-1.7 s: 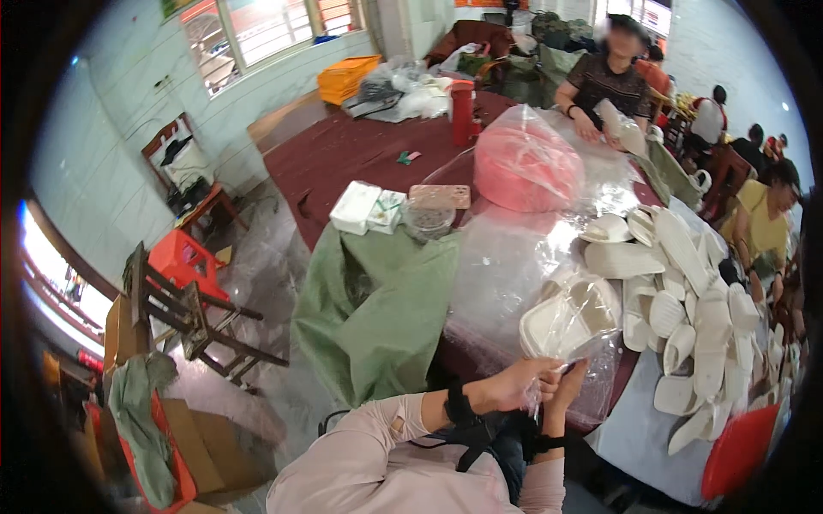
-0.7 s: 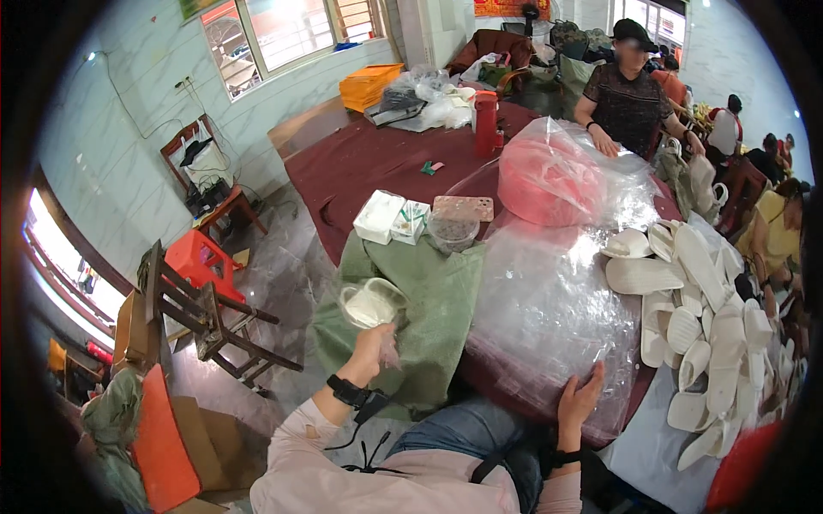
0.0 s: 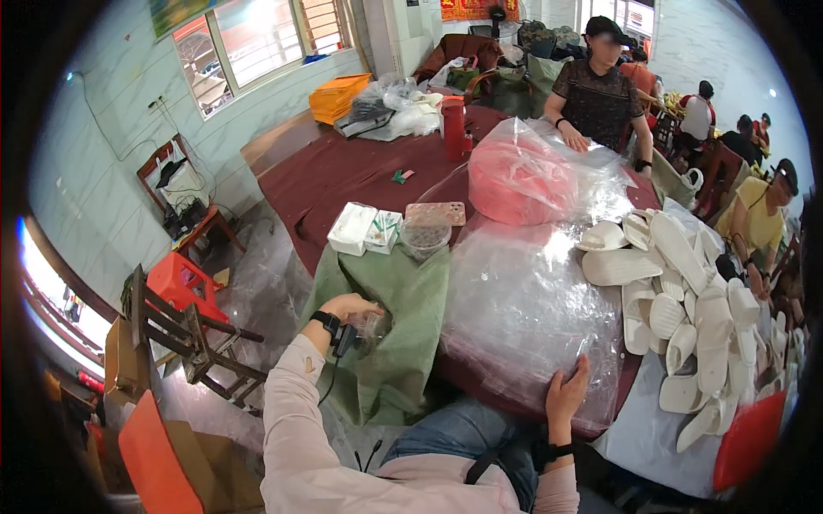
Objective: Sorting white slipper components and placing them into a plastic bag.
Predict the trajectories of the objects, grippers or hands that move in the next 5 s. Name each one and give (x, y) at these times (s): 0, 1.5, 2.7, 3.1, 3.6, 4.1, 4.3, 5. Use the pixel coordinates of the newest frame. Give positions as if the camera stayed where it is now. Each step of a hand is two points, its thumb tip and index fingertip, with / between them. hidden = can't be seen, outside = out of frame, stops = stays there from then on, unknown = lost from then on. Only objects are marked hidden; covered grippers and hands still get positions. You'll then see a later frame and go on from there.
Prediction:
green woven sack: (383, 332) (383, 332) (351, 321) (362, 317) (360, 306) stops
left hand: (378, 314)/(367, 318) (356, 301)/(361, 298) (292, 278)/(286, 268) (375, 252)/(357, 234) (412, 259)/(396, 228) (537, 366)/(544, 341) stops
right hand: (562, 374)/(585, 357) (564, 378)/(584, 360) (564, 377)/(585, 360) (561, 375)/(582, 357) (555, 373)/(575, 360) (546, 370)/(561, 356) stops

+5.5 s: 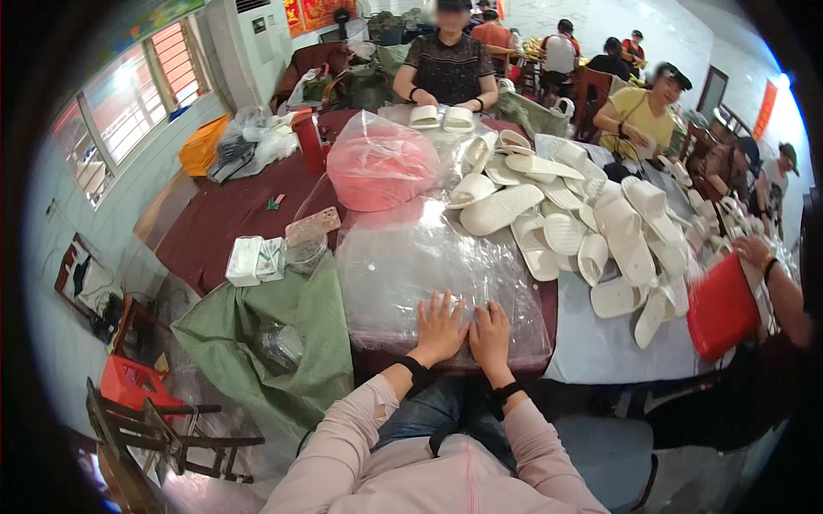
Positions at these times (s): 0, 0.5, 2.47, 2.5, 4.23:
pair of white slippers: (630, 225) (630, 225) (630, 225) (630, 225) (612, 244)
left hand: (466, 324)/(460, 299) (374, 256)/(345, 239) (306, 480)/(303, 474) (307, 478)/(307, 475) (438, 345)/(452, 314)
right hand: (475, 324)/(481, 307) (486, 340)/(497, 315) (509, 301)/(528, 275) (506, 300)/(526, 275) (643, 248)/(668, 249)

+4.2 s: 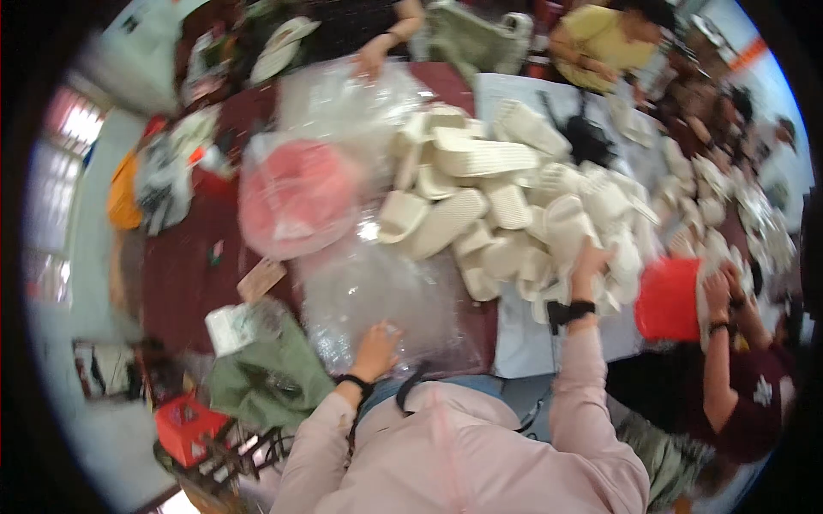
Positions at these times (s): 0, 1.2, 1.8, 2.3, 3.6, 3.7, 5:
pair of white slippers: (575, 242) (441, 296) (473, 365) (469, 377) (406, 331) (406, 331) (359, 378)
clear plastic bag: (373, 296) (373, 296) (373, 296) (377, 301) (382, 320) (382, 319) (340, 388)
left hand: (406, 351)/(413, 323) (395, 351)/(398, 329) (413, 349)/(417, 329) (421, 348)/(425, 325) (407, 376)/(376, 348) (409, 376)/(378, 349) (321, 373)/(305, 356)
right hand: (609, 247)/(635, 255) (442, 301)/(462, 284) (492, 341)/(485, 345) (478, 360)/(478, 365) (439, 316)/(415, 312) (434, 313)/(412, 311) (394, 389)/(391, 384)

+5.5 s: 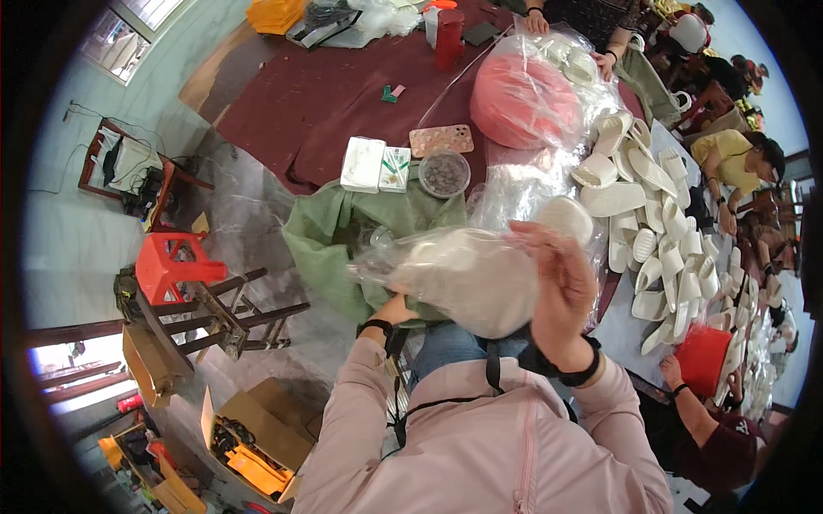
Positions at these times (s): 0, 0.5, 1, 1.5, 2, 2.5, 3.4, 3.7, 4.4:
green woven sack: (354, 244) (372, 255) (382, 258) (392, 251) (380, 258) stops
pair of white slippers: (476, 272) (411, 248) (385, 261) hidden hidden hidden hidden hidden hidden
clear plastic bag: (450, 272) (392, 251) (381, 261) hidden hidden hidden hidden hidden hidden
pair of white slippers with textured straps: hidden hidden hidden hidden (672, 272) (673, 262) (655, 233) (592, 286) (604, 320)
left hand: (413, 314)/(407, 293) (397, 330)/(399, 321) (426, 331)/(436, 320) (454, 324)/(454, 300) (509, 290)/(514, 269) (507, 288)/(513, 263) (514, 281)/(513, 259) (531, 294)/(545, 264) (555, 275)/(555, 269)
right hand: (538, 251)/(530, 233) (397, 271)/(388, 263) (405, 300)/(407, 286) (479, 297)/(479, 281) (598, 263)/(605, 253) (668, 259)/(675, 270) (665, 244)/(654, 237) (615, 282)/(602, 282) (620, 326)/(607, 323)

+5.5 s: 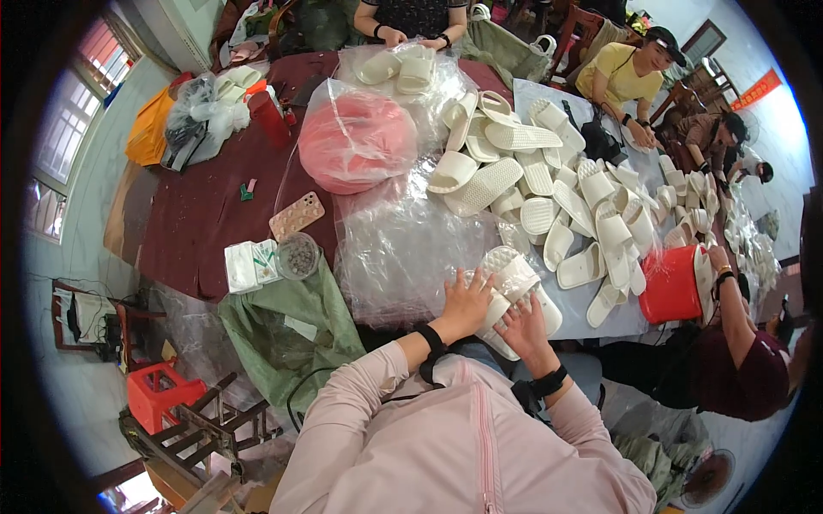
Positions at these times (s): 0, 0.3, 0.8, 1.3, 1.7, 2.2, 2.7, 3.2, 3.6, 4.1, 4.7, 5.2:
pair of white slippers with textured straps: (514, 298) (499, 290) (490, 268) (480, 245) (469, 267) (454, 268) (422, 288) (354, 318) (274, 371) (273, 363) (280, 335) (286, 335)
clear plastic bag: (424, 263) (425, 263) (454, 260) (462, 248) (462, 269) (451, 269) (433, 296) (361, 317) (271, 380) (270, 371) (284, 340) (291, 337)
left hand: (489, 300)/(493, 275) (499, 317)/(503, 292) (436, 277)/(386, 265) (468, 276)/(447, 256) (469, 291)/(459, 279) (453, 292)/(464, 284) (421, 288)/(422, 283) (338, 332)/(342, 317) (235, 382)/(238, 369) (230, 360)/(239, 360) (260, 328)/(265, 327) (305, 327)/(308, 324)
right hand: (533, 292)/(510, 290) (519, 287)/(494, 284) (502, 273)/(498, 261) (511, 258)/(499, 239) (489, 256)/(475, 253) (467, 255)/(453, 250) (479, 242)/(463, 241) (452, 264)/(443, 254) (354, 340)/(340, 339) (342, 360)/(328, 360) (392, 347)/(382, 342) (365, 362)/(345, 351)

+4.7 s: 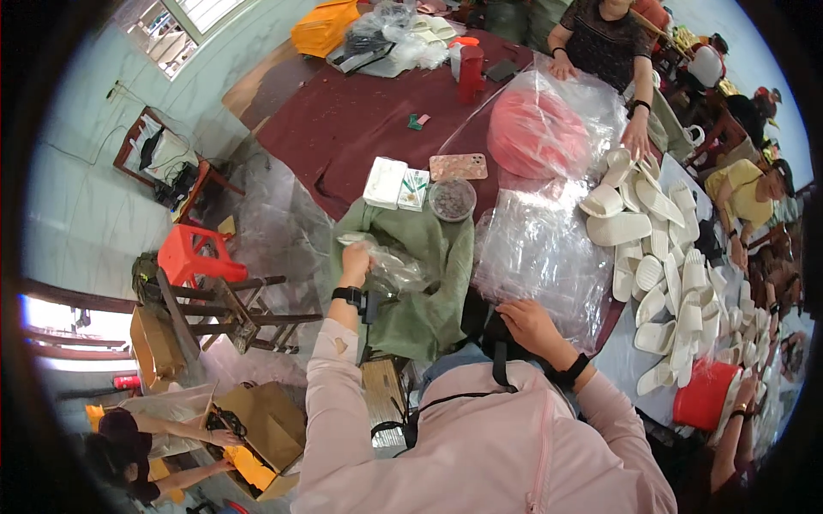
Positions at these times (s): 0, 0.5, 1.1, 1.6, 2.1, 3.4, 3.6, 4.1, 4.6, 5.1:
green woven sack: (405, 276) (405, 276) (404, 274) (403, 276) (407, 281) (390, 291) (403, 282) (404, 282) (402, 264) (402, 264)
pair of white slippers with textured straps: (386, 261) (383, 265) (383, 273) (401, 268) (401, 268) (401, 268) (401, 268) (401, 268) (401, 268) hidden
clear plastic bag: (392, 266) (392, 268) (389, 275) (407, 274) (407, 274) (407, 274) (407, 274) (407, 274) (407, 274) hidden
left hand: (369, 244)/(374, 246) (407, 267)/(409, 266) (410, 283)/(404, 275) (456, 298)/(444, 289) (416, 334)/(405, 326) (328, 331)/(316, 327) (330, 325)/(310, 317) (369, 255)/(350, 246) (519, 292)/(525, 268) (507, 292)/(516, 271)
right hand: (506, 319)/(501, 310) (460, 323)/(448, 305) (460, 317)/(458, 297) (487, 332)/(480, 326) (480, 336)/(476, 319) (472, 347)/(471, 341) (470, 342)/(468, 339) (493, 316)/(488, 299) (585, 305)/(595, 292) (631, 300)/(638, 298)

